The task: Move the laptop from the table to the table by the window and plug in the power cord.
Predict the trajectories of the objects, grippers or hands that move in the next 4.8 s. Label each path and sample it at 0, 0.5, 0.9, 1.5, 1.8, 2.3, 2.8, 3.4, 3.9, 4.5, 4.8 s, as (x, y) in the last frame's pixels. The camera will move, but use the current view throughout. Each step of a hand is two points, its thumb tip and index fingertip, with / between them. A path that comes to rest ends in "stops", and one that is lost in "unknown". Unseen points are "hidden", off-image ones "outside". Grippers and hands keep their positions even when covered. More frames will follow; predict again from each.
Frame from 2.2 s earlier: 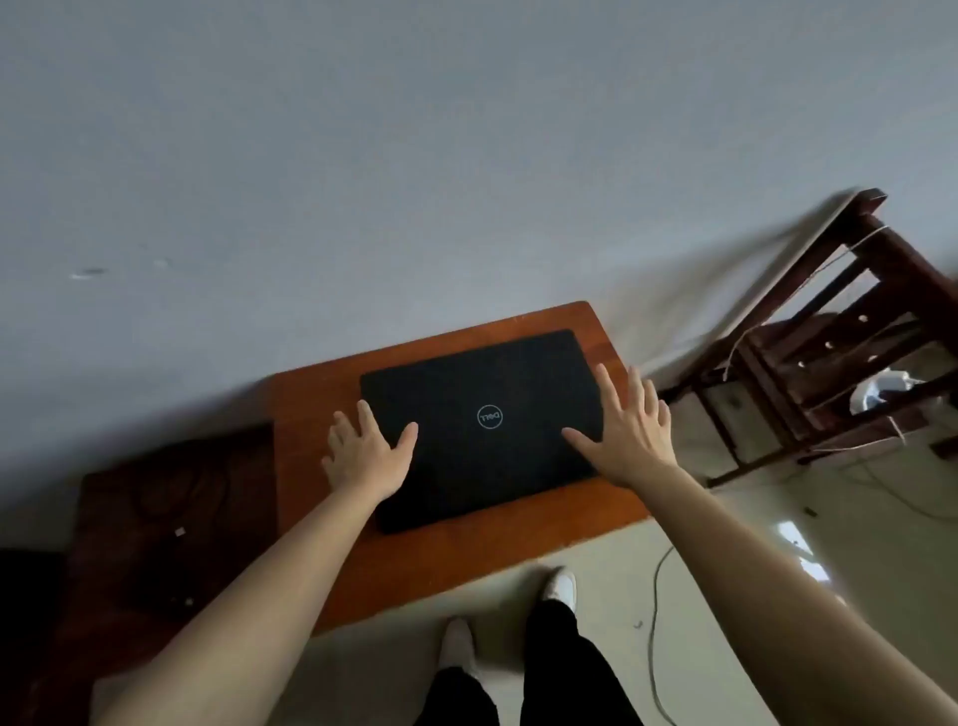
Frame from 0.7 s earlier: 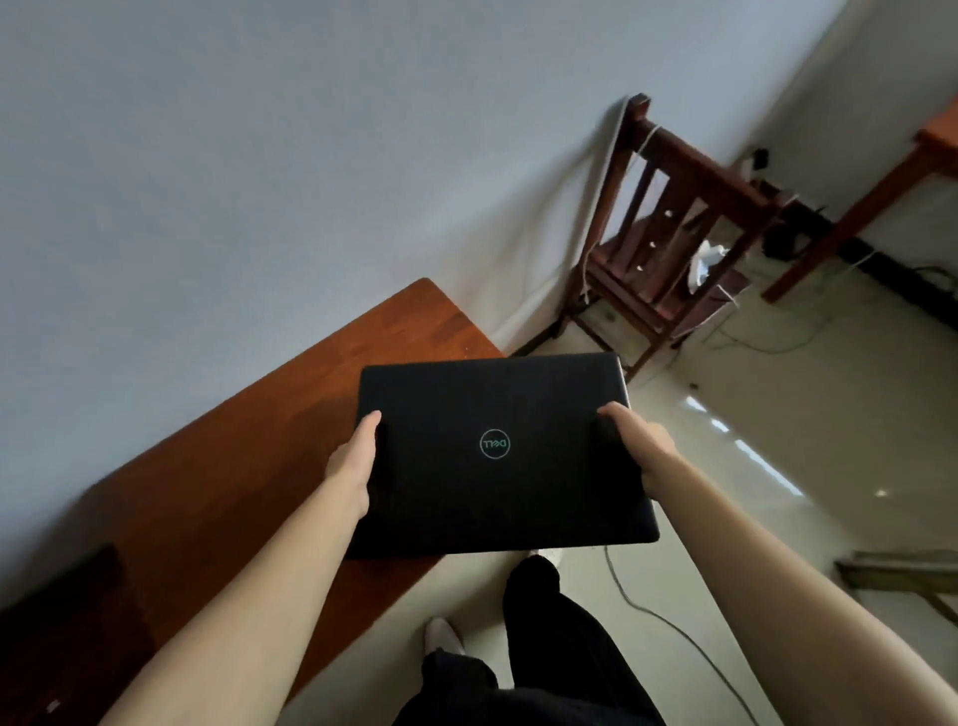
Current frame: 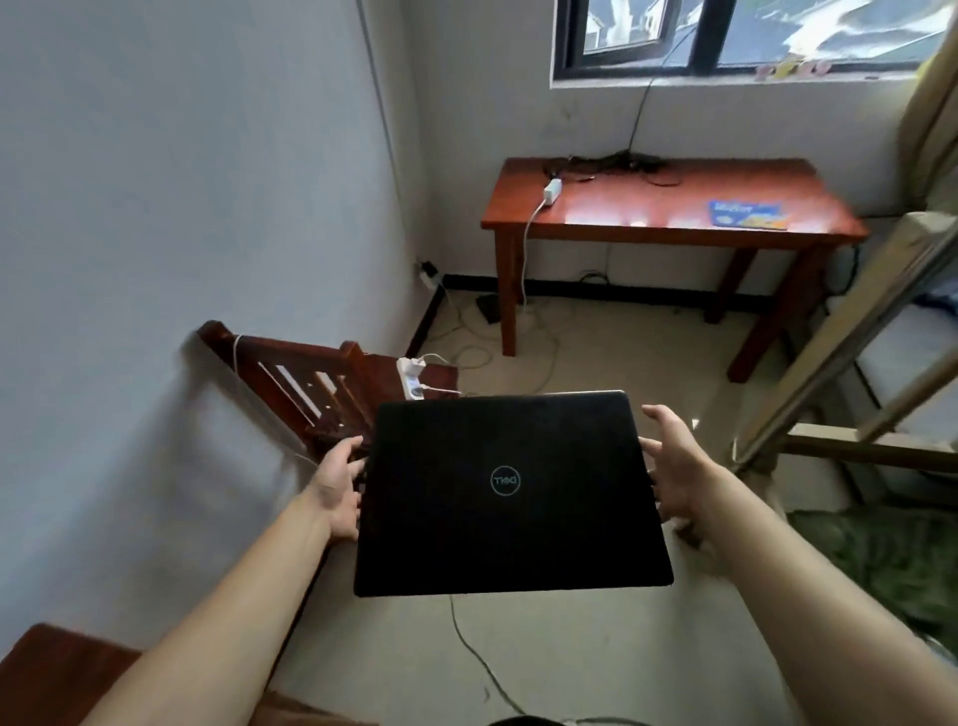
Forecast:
black Dell laptop: (507, 489) (609, 360) (631, 246) (672, 183) (670, 176) (648, 187) (647, 199) stops
left hand: (370, 436)/(388, 460) (508, 306)/(517, 332) (558, 205)/(563, 227) (614, 161)/(619, 173) (617, 158)/(623, 161) (604, 169)/(610, 164) (601, 174)/(598, 193) (605, 176)/(590, 193) (611, 160)/(600, 169) (576, 166)/(567, 167) (581, 169)/(579, 164)
right hand: (643, 406)/(608, 443) (723, 303)/(693, 338) (720, 198)/(701, 233) (738, 145)/(727, 162) (725, 146)/(716, 161) (697, 160)/(691, 185) (694, 166)/(691, 189) (687, 173)/(700, 190) (681, 168)/(685, 177) (622, 169)/(625, 172) (607, 181)/(620, 175)

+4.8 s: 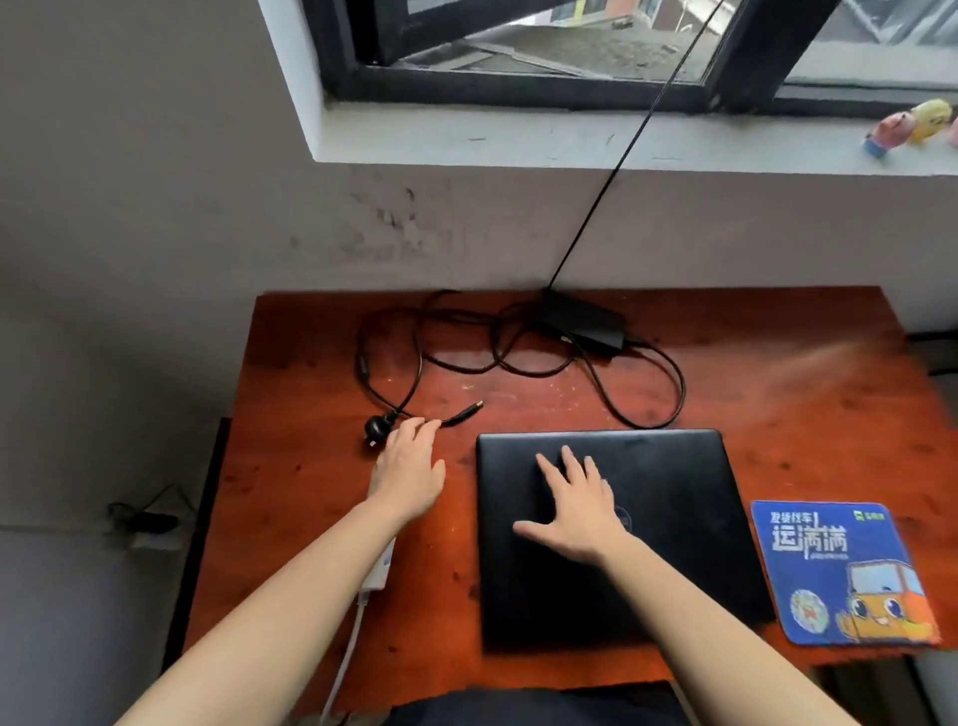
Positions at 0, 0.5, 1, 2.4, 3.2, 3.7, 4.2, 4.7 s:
black power cord with adapter: (516, 337) (516, 343) (514, 343) (521, 339) (512, 345) stops
white power strip: (379, 557) (379, 557) (379, 557) (379, 557) (378, 534) (367, 555) (390, 534) (385, 526)
left hand: (441, 455)/(434, 416) (462, 435)/(458, 427) (453, 462)/(449, 454) (437, 446)/(435, 457) (402, 526)/(357, 495) (395, 581)/(328, 532) (403, 558)/(369, 509) (399, 550)/(357, 502)
right hand: (517, 525)/(542, 453) (522, 554)/(541, 456) (520, 557)/(539, 455) (519, 556)/(540, 454) (473, 471)/(478, 413) (404, 468)/(418, 459) (448, 517)/(443, 511) (440, 517)/(436, 500)

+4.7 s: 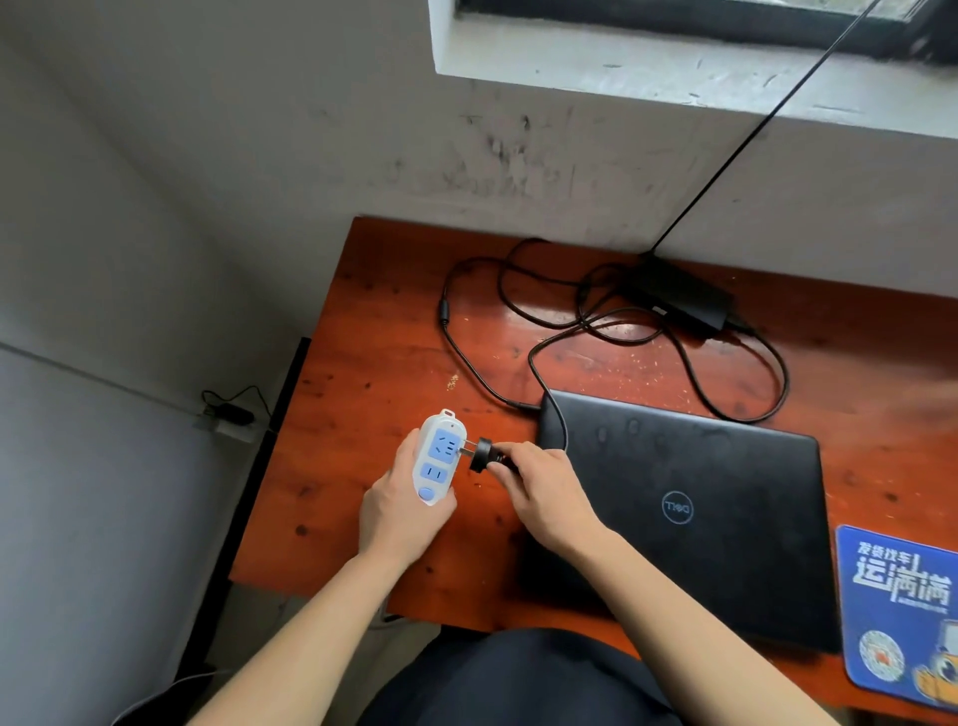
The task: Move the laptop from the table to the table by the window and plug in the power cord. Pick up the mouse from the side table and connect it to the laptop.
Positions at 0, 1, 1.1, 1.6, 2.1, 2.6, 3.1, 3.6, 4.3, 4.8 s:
white power strip: (437, 460) (456, 457) (457, 457) (461, 453) (431, 501) (423, 467) (446, 452) (426, 399) (421, 402) (434, 398)
left hand: (448, 484)/(415, 429) (456, 495)/(437, 444) (457, 495)/(438, 443) (462, 485)/(446, 430) (427, 403)/(459, 447) (448, 366)/(490, 399) (436, 382)/(475, 429) (414, 384)/(425, 415) (433, 413)/(404, 401) (396, 417)/(355, 381)
right hand: (494, 462)/(492, 444) (488, 462)/(501, 458) (489, 461)/(501, 455) (487, 457)/(507, 457) (472, 486)/(503, 491) (467, 461)/(494, 455) (483, 450)/(512, 453) (532, 422)/(522, 369) (545, 469)/(555, 414) (565, 441)/(576, 383)

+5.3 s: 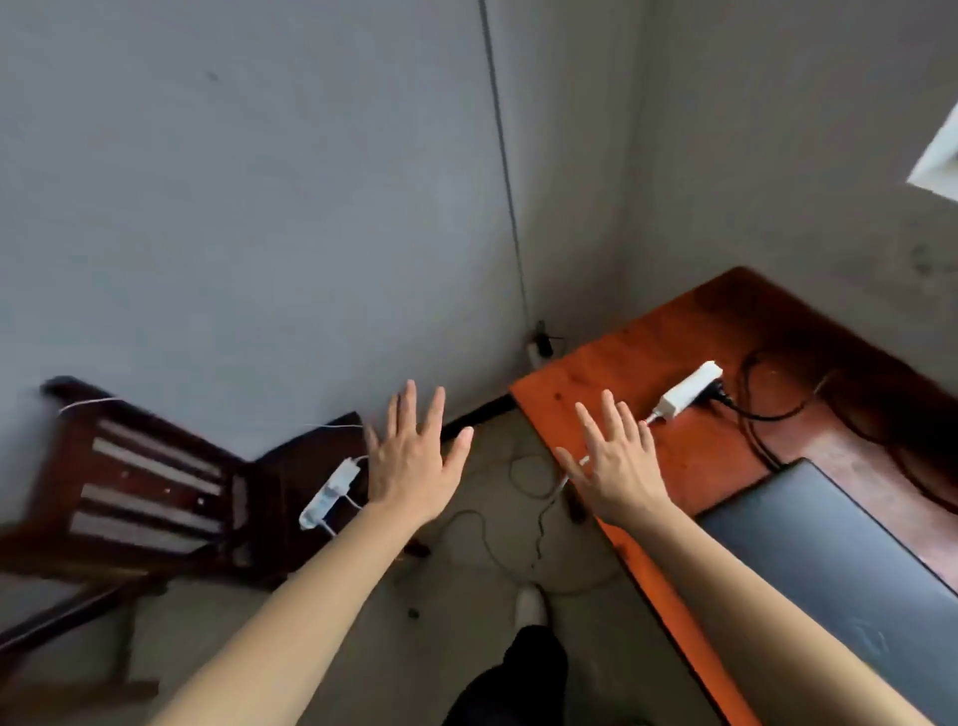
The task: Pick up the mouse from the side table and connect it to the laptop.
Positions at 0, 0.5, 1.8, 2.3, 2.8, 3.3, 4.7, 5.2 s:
left hand: (463, 428)/(434, 391) (86, 573)/(56, 544) outside outside outside outside outside outside
right hand: (557, 451)/(578, 406) (253, 507)/(272, 444) outside outside outside outside outside outside

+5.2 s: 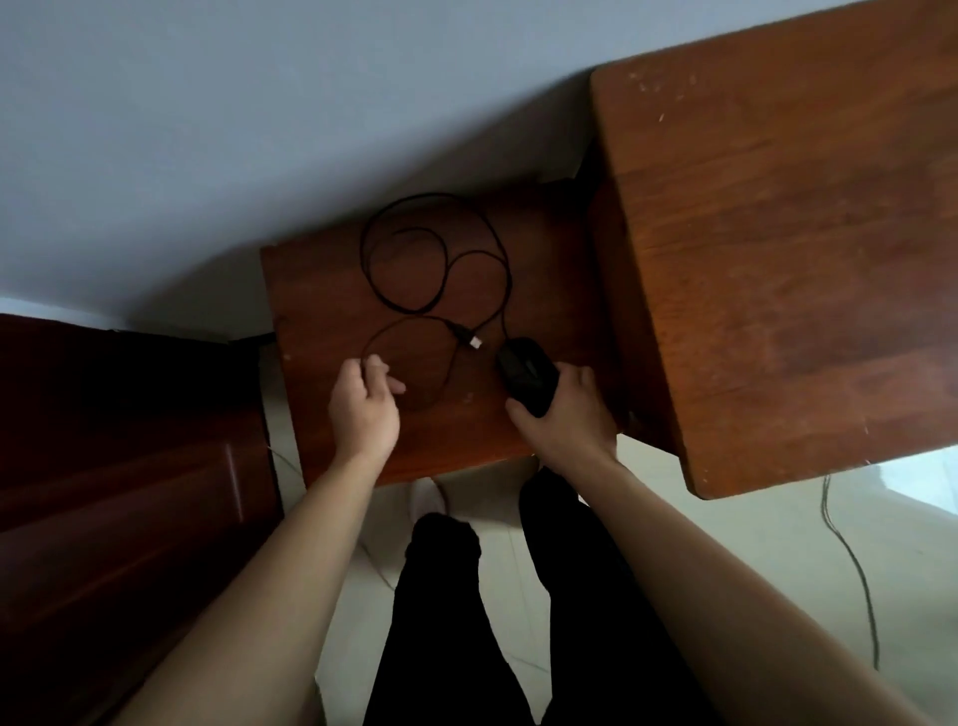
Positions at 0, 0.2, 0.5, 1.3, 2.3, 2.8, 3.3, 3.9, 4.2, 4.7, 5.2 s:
black wired mouse: (528, 376) (531, 380) (675, 415) hidden hidden hidden hidden hidden outside outside outside
left hand: (370, 358)/(387, 373) (298, 326)/(327, 334) (21, 135)/(152, 150) unknown
right hand: (510, 398)/(550, 370) (511, 401)/(557, 372) (625, 454)/(713, 392) unknown

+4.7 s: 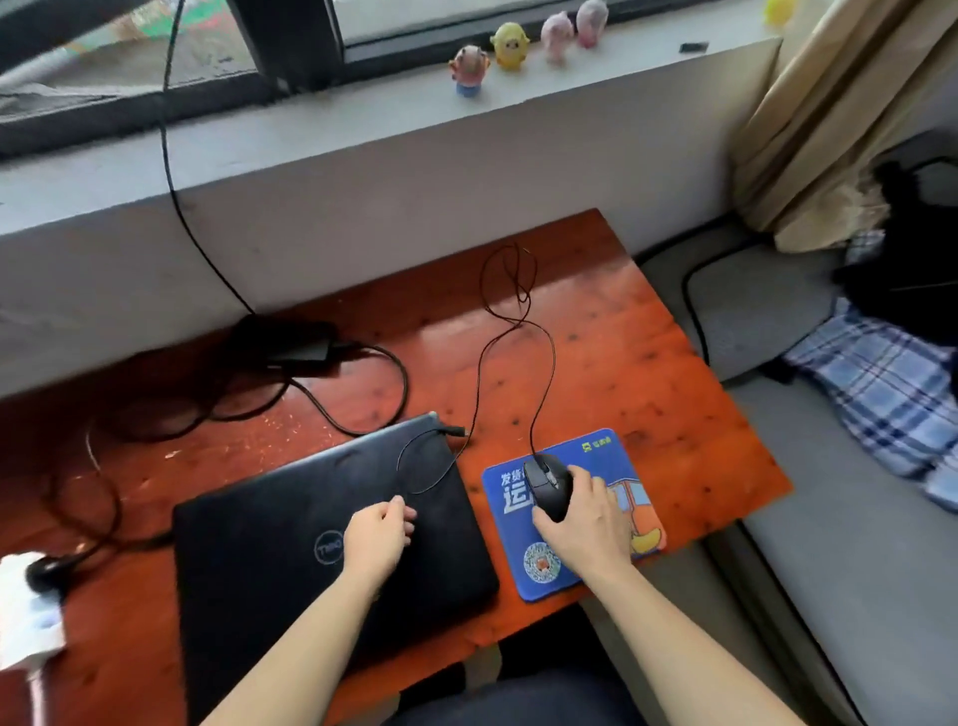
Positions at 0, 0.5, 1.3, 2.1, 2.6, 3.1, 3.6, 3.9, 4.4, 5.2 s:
black wired mouse: (549, 485) (555, 508) (561, 495) (425, 602) (379, 567) (389, 562) (349, 593) hidden hidden hidden
left hand: (397, 501)/(415, 520) (422, 465)/(404, 458) (317, 456)/(310, 446) outside outside (146, 641)/(142, 609) (143, 609)/(142, 598) (143, 615)/(152, 595) (155, 620)/(163, 604) (154, 618)/(165, 603)
right hand: (535, 505)/(570, 471) (534, 532)/(580, 495) (400, 506)/(401, 468) (214, 498)/(225, 452) (158, 520)/(130, 474) (209, 560)/(218, 512) stops

